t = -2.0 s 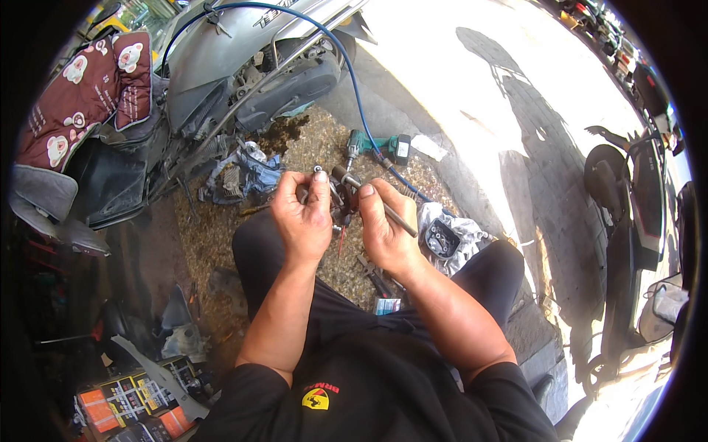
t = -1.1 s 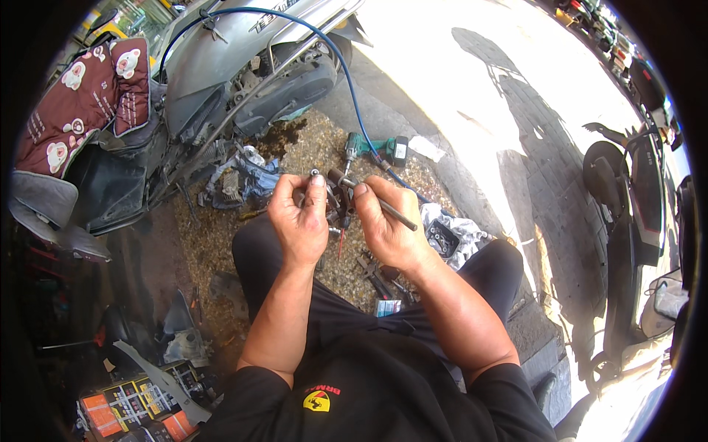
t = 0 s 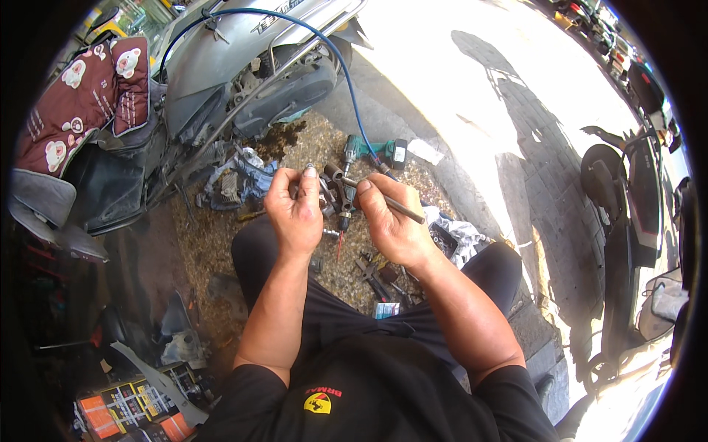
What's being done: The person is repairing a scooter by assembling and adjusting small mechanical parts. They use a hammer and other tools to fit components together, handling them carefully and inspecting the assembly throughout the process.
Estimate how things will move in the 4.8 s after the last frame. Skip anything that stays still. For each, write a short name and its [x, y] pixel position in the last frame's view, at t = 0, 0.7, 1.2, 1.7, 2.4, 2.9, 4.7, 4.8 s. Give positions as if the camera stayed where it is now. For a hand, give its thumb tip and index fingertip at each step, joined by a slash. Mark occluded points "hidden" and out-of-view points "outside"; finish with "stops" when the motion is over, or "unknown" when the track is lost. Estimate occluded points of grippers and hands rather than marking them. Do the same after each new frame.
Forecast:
metal rocker arm holder assembly: [330, 192] [340, 199] [320, 196] [339, 206] [349, 200] [328, 208] [376, 220] [376, 220]
steel punch rod: [387, 201] [373, 216] [413, 208] [372, 214] [385, 209] [359, 238] hidden hidden
left hand: [310, 170]/[311, 182] [333, 179]/[330, 189] [293, 166]/[303, 180] [308, 175]/[326, 179] [347, 204]/[340, 177] [324, 205]/[323, 193] [357, 229]/[358, 213] [356, 228]/[357, 213]
right hand: [363, 184]/[363, 203] [355, 199]/[368, 205] [394, 193]/[398, 211] [352, 215]/[356, 207] [363, 213]/[366, 206] [358, 234]/[361, 232] [395, 200]/[391, 194] [395, 202]/[391, 195]

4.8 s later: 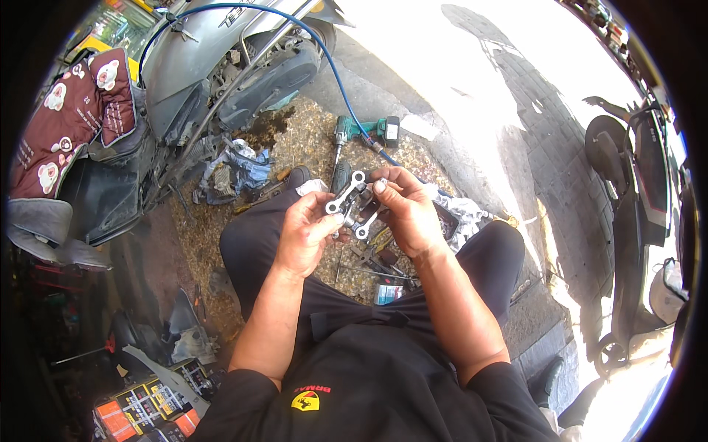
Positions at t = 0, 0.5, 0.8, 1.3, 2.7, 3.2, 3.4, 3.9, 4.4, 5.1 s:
metal rocker arm holder assembly: [358, 206] [360, 208] [362, 210] [382, 237] [423, 223] [428, 213] [447, 212] [437, 218] [422, 151] [425, 163]
camshaft with sprocket: [324, 218] [324, 218] [324, 218] [324, 218] [324, 218] [324, 218] [324, 218] [324, 224] [373, 141] [394, 151]
left hand: [338, 215]/[339, 199] [338, 210]/[342, 195] [345, 213]/[348, 198] [376, 239]/[374, 228] [259, 227]/[255, 227] [306, 173]/[300, 171] [319, 208]/[313, 211] [313, 228]/[309, 231] [361, 152]/[366, 153] [386, 149]/[390, 145]
right hand: [377, 184]/[373, 176] [380, 179]/[373, 180] [379, 184]/[374, 184] [382, 232]/[383, 218] [416, 235]/[422, 227] [427, 210]/[436, 206] [456, 206]/[462, 205] [443, 214]/[444, 212] [435, 147]/[430, 139] [443, 154]/[436, 149]

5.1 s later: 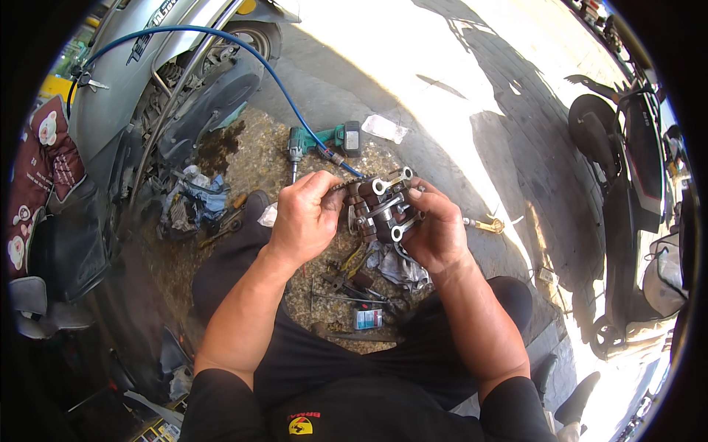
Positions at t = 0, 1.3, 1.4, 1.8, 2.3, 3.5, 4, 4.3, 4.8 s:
metal rocker arm holder assembly: [387, 206] [370, 204] [366, 202] [362, 205] [358, 209] [375, 238] [376, 241] [387, 232] [371, 241]
camshaft with sprocket: [345, 194] [347, 178] [347, 179] [348, 180] [355, 182] [376, 207] [379, 202] [368, 222] [273, 185]
left hand: [335, 192]/[340, 186] [356, 195]/[347, 161] [354, 191]/[340, 161] [357, 203]/[347, 164] [356, 209]/[350, 169] [351, 183]/[381, 187] [364, 210]/[387, 191] [372, 214]/[384, 204] [268, 181]/[284, 175]
right hand: [410, 193]/[401, 184] [379, 201]/[380, 179] [382, 197]/[381, 179] [383, 200]/[381, 181] [390, 195]/[387, 161] [386, 204]/[373, 176] [393, 206]/[375, 178] [388, 184]/[372, 181] [371, 256]/[377, 244]

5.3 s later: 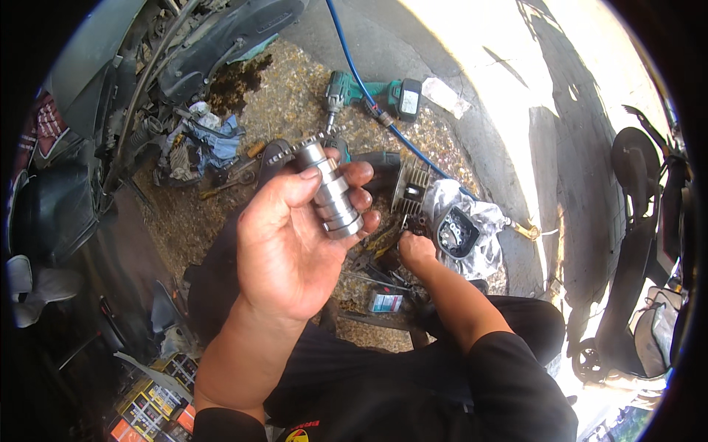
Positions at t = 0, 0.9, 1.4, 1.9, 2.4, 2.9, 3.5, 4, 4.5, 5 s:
metal rocker arm holder assembly: [414, 225] [408, 258] [460, 215] [448, 247] [442, 224] [438, 214] [431, 199] [427, 195] [432, 190] [436, 190]
camshaft with sprocket: [325, 186] [341, 164] [428, 165] [444, 175] [478, 191] [480, 171] [477, 196] [474, 190] stops
left hand: [301, 171]/[334, 153] [341, 151]/[353, 144] [439, 211]/[464, 182] [440, 256]/[467, 186] [451, 229]/[443, 167] [430, 197]/[447, 182] [410, 165]/[443, 166] [403, 156]/[435, 160] [410, 153]/[443, 158] [415, 153]/[440, 156]
right hand: [405, 248]/[408, 242] [435, 271]/[422, 259] [498, 240]/[467, 218] [475, 192]/[467, 163] [494, 166]/[474, 166] [513, 166]/[503, 149] [478, 193]/[478, 159] [480, 193]/[475, 154] [487, 180]/[478, 149] [487, 179]/[478, 149]

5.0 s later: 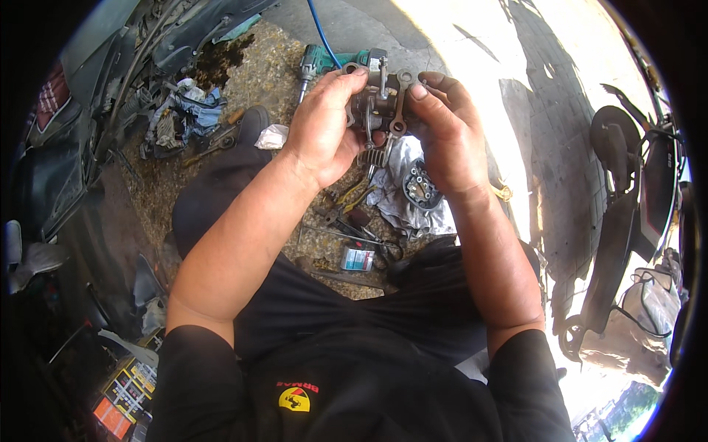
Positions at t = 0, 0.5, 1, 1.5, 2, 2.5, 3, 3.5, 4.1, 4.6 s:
metal rocker arm holder assembly: [377, 105] [381, 103] [412, 102] [421, 98] [418, 101] [386, 109] [385, 114] [383, 116] stops
camshaft with sprocket: [409, 105] [413, 105] [441, 108] [435, 106] [428, 104] [420, 103] [426, 108] [425, 115] stops
left hand: [354, 74]/[378, 78] [357, 76]/[379, 79] [395, 109]/[387, 87] [410, 121]/[387, 90] [418, 122]/[390, 100] [365, 80]/[388, 87] [361, 80]/[388, 86] [352, 73]/[390, 82] [346, 69]/[383, 77] [345, 72]/[377, 80]
right hand: [416, 86]/[418, 79] [421, 83]/[411, 84] [447, 86]/[422, 79] [458, 84]/[426, 76] [453, 88]/[421, 80] [422, 116]/[417, 72] [428, 131]/[428, 78] [436, 150]/[425, 78] [431, 143]/[428, 70] [428, 139]/[426, 73]

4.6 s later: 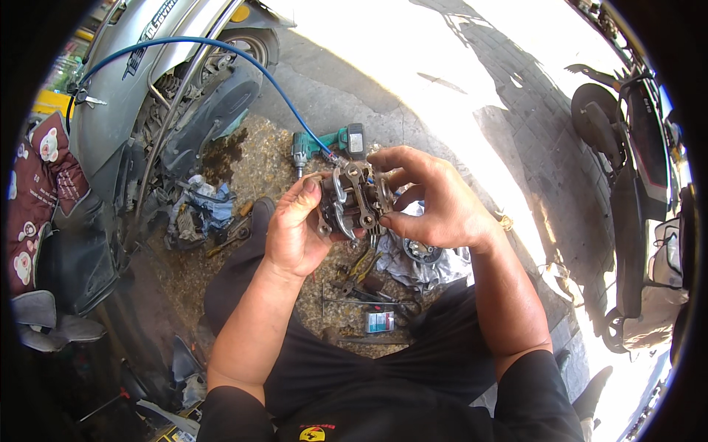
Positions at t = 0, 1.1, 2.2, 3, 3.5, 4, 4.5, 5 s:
metal rocker arm holder assembly: [346, 201] [318, 180] [316, 183] [346, 231] [355, 228] [356, 227] [332, 211] [386, 259]
camshaft with sprocket: [377, 193] [382, 157] [381, 159] [368, 189] [368, 192] [366, 190] [367, 185] [417, 141]
left hand: [310, 177]/[339, 175] [279, 168]/[301, 160] [288, 171]/[299, 158] [334, 187]/[352, 190] [338, 197]/[351, 193] [343, 200]/[351, 190] [346, 206]/[338, 179] [399, 249]/[392, 246]
right hand: [388, 215]/[373, 158] [409, 171]/[409, 131] [408, 173]/[408, 135] [402, 209]/[387, 152] [397, 207]/[386, 156] [402, 204]/[385, 154] [401, 190]/[389, 151] [459, 152]/[442, 120]

